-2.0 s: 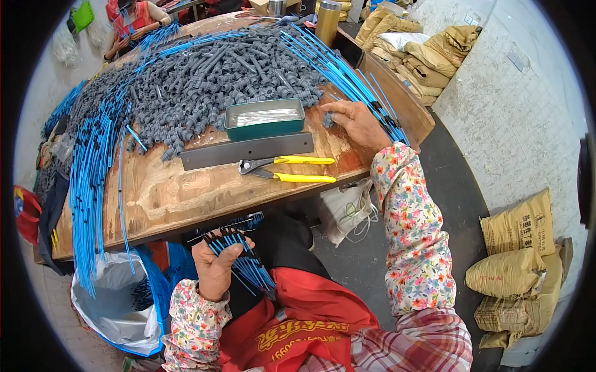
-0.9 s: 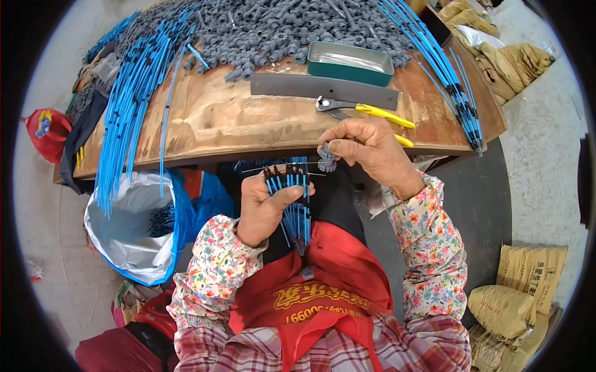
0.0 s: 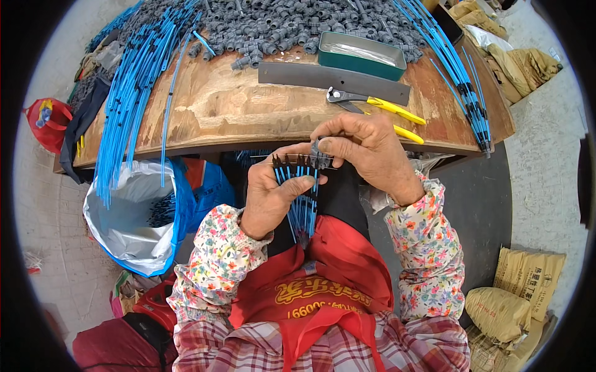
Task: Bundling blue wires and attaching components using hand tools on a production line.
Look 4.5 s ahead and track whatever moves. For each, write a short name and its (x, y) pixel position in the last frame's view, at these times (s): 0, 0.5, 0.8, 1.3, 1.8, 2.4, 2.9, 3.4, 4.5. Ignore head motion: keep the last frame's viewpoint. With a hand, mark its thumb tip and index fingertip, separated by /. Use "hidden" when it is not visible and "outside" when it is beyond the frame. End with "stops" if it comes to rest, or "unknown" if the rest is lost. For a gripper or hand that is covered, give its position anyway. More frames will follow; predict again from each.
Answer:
bundle of blue ribs with black tips: (299, 193) (298, 195) (298, 199) (300, 198) (306, 193) (318, 188) (326, 184) (326, 187) (326, 193)
grey plastic notched hub: (319, 155) (318, 159) (317, 165) (321, 158) (337, 154) (345, 149) (349, 151) (353, 149) (352, 155)
left hand: (316, 177)/(314, 150) (313, 181)/(316, 156) (312, 185)/(314, 159) (315, 186)/(314, 158) (321, 176)/(317, 160) (326, 175)/(325, 163) (330, 177)/(329, 163) (331, 173)/(332, 161) (331, 181)/(338, 171)
right hand: (321, 142)/(316, 140) (320, 152)/(316, 144) (319, 168)/(315, 148) (320, 179)/(333, 145) (330, 170)/(336, 146) (341, 164)/(345, 137) (343, 167)/(347, 139) (347, 162)/(350, 139) (350, 171)/(348, 143)

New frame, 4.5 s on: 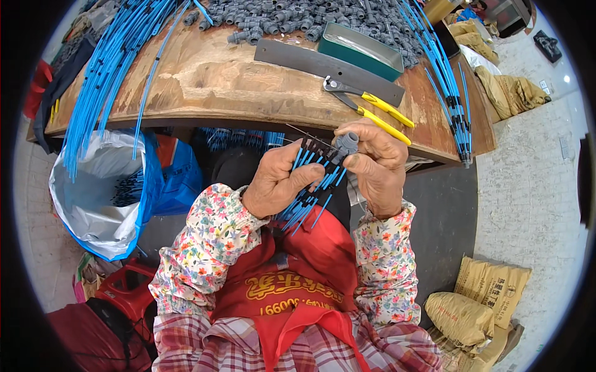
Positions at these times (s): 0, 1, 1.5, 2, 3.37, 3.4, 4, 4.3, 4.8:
bundle of blue ribs with black tips: (314, 181) (326, 189) (328, 193) (320, 191) (315, 170) (317, 171) (328, 174) (326, 181) (323, 185)
grey plastic notched hub: (346, 145) (365, 160) (364, 162) (363, 164) (351, 139) (352, 140) (359, 144) (356, 156) (348, 150)
left hand: (321, 169)/(326, 160) (338, 182)/(345, 162) (339, 183)/(349, 186) (336, 182)/(338, 187) (336, 164)/(340, 144) (340, 167)/(342, 147) (333, 163)/(328, 144) (332, 176)/(333, 158) (325, 166)/(326, 165)
right hand: (343, 160)/(343, 132) (369, 182)/(354, 145) unknown

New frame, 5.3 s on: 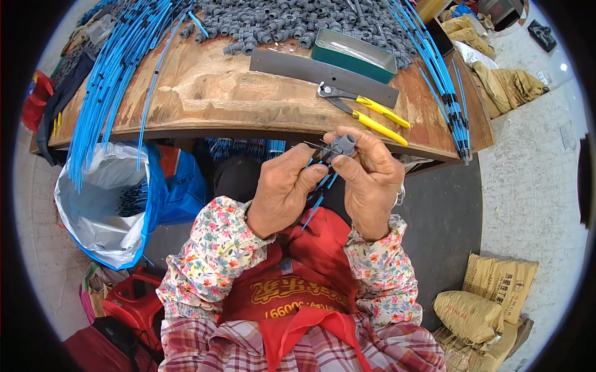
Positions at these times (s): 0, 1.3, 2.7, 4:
bundle of blue ribs with black tips: (320, 182) (324, 201) (343, 190) hidden
grey plastic notched hub: (342, 146) (359, 170) (376, 158) (231, 141)
left hand: (326, 167)/(323, 160) (328, 194)/(328, 186) (343, 182)/(340, 180) (227, 137)/(244, 132)
right hand: (332, 160)/(341, 126) (357, 193)/(351, 156) (389, 173)/(374, 140) (212, 173)/(257, 116)

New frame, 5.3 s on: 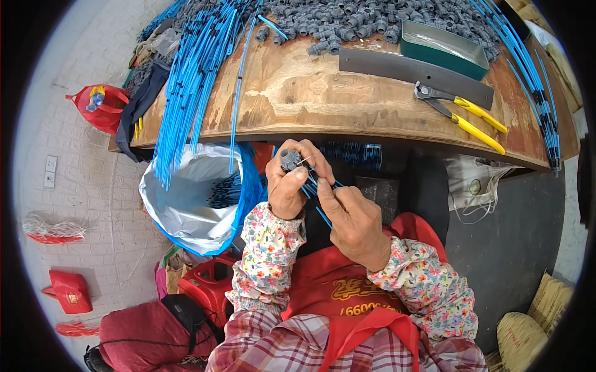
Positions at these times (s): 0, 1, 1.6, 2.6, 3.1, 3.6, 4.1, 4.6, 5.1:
bundle of blue ribs with black tips: (311, 188) (351, 206) (347, 192) (354, 218) (352, 217) (358, 212) (366, 208) (362, 208) (368, 210)
grey plastic notched hub: (291, 160) (331, 168) (334, 147) (372, 182) (368, 175) (379, 166) (386, 161) (384, 162) (393, 161)
yellow-handled pincers: (454, 109) (454, 109) (454, 109) (387, 252) (400, 241) (417, 226) (425, 219) (413, 227) (428, 216)
left hand: (304, 169)/(310, 162) (344, 182)/(353, 162) (342, 158)/(347, 150) (369, 204)/(387, 200) (371, 198)/(386, 189) (384, 183)/(396, 180) (394, 179)/(402, 176) (389, 178)/(400, 177) (401, 175)/(406, 175)
right hand: (337, 210)/(320, 179) (351, 183)/(359, 180) (459, 141)/(478, 119) (415, 261)/(379, 269) (425, 252)/(400, 256) (414, 253)/(432, 221) (428, 249)/(440, 230) (413, 269)/(417, 238) (418, 241)/(446, 215)

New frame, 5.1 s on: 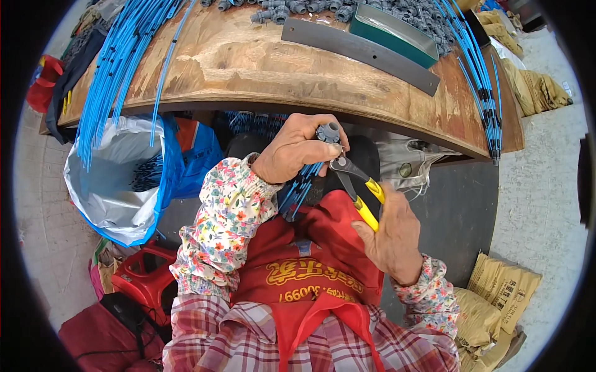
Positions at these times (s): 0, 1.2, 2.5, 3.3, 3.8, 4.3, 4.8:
bundle of blue ribs with black tips: (299, 186) (290, 189) (297, 204) (295, 209) stops
grey plastic notched hub: (328, 134) (324, 139) (293, 183) (294, 193) (309, 181) (306, 176) (307, 176)
yellow-handled pincers: (363, 193) (351, 210) (343, 241) (343, 247) (358, 221) (354, 228) (353, 232)
left hand: (336, 148)/(340, 150) (331, 159)/(338, 159) (308, 206)/(307, 190) (308, 214)/(307, 198) (325, 212)/(324, 189) (319, 205)/(324, 184) (323, 202)/(324, 183)
right hand: (353, 219)/(382, 192) (372, 223)/(352, 234) (379, 251)/(340, 260) (375, 264)/(349, 272) (354, 244)/(372, 215) (377, 257)/(369, 242) (353, 266)/(361, 237)

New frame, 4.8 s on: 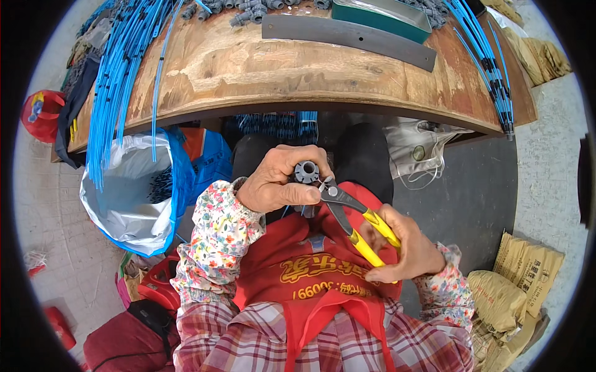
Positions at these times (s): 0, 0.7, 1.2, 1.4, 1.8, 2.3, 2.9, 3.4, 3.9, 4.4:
bundle of blue ribs with black tips: (302, 207) (302, 202) (302, 202) (303, 204) (292, 207) (290, 204) (284, 211) (286, 210) (287, 201) (299, 207)
grey plastic notched hub: (306, 172) (299, 167) (292, 173) (295, 172) (288, 172) (290, 171) (285, 179) (287, 177) (291, 171) (293, 168)
yellow-handled pincers: (361, 225) (353, 210) (351, 211) (354, 203) (337, 229) (347, 215) (333, 229) (332, 235) (340, 229) (365, 224)
left hand: (323, 198)/(326, 177) (318, 192)/(319, 169) (304, 205)/(320, 176) (307, 203)/(321, 171) (295, 201)/(315, 177) (300, 196)/(313, 173) (290, 209)/(308, 184) (293, 207)/(310, 185) (283, 169)/(313, 178) (309, 175)/(319, 187)
right hand: (364, 260)/(372, 229) (360, 241)/(374, 205) (356, 244)/(367, 213) (354, 231)/(377, 199) (360, 262)/(354, 240) (347, 247)/(361, 208) (347, 252)/(340, 248) (352, 249)/(343, 263) (349, 254)/(346, 249) (377, 253)/(373, 249)

